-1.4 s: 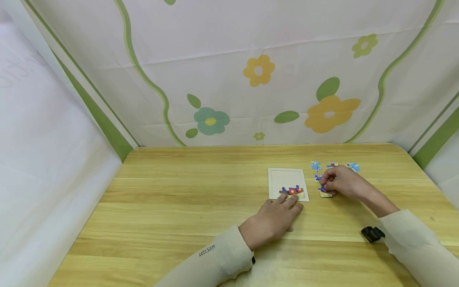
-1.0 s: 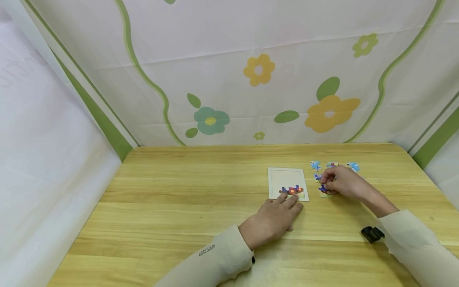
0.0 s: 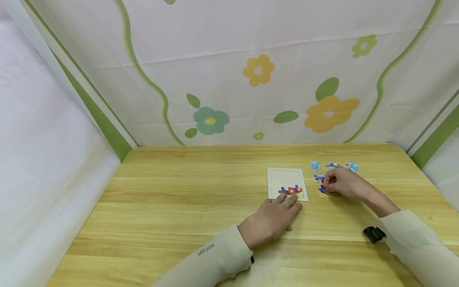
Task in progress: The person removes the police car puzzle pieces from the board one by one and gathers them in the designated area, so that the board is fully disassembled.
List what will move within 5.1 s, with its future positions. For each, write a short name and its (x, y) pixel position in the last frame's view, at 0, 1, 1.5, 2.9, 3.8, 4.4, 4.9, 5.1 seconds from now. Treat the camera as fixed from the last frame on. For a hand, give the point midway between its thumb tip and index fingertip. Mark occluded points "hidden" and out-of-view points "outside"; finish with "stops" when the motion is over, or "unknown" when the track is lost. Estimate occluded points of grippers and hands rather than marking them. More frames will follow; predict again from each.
left hand: (300, 219) (282, 219) (274, 216) (273, 217) unknown
right hand: (328, 191) (323, 185) (309, 182) (290, 186) stops

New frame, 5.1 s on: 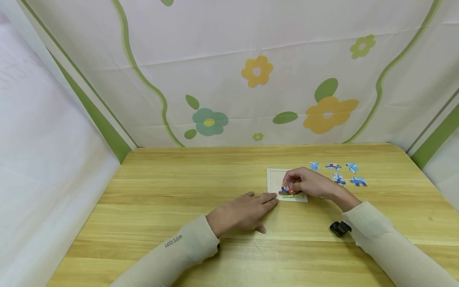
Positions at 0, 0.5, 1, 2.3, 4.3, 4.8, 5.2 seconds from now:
red and purple edge puzzle piece: (287, 192) (292, 190) (308, 186) (345, 193) stops
right hand: (290, 189) (294, 186) (312, 183) (348, 189) (350, 192) stops

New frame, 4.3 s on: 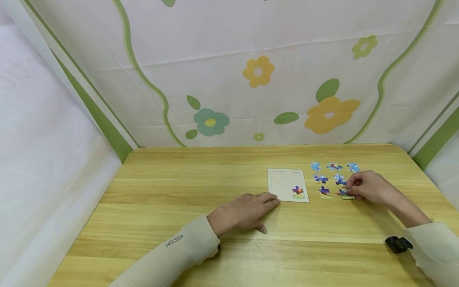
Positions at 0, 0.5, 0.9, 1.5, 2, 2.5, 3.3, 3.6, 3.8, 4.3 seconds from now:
right hand: (351, 192) (351, 192) (351, 193) (352, 194) (352, 194) (348, 190) (312, 187) (303, 186) (300, 187) (299, 187)

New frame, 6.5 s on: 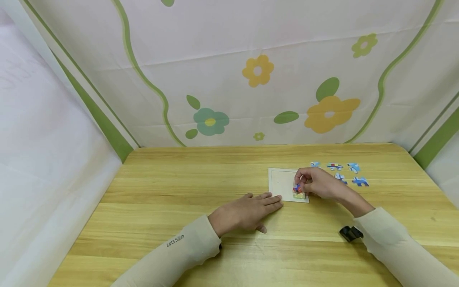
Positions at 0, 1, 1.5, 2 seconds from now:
red, blue and cream corner puzzle piece: (298, 191) (324, 187) (347, 188) hidden
right hand: (300, 188) (326, 184) (348, 186) unknown

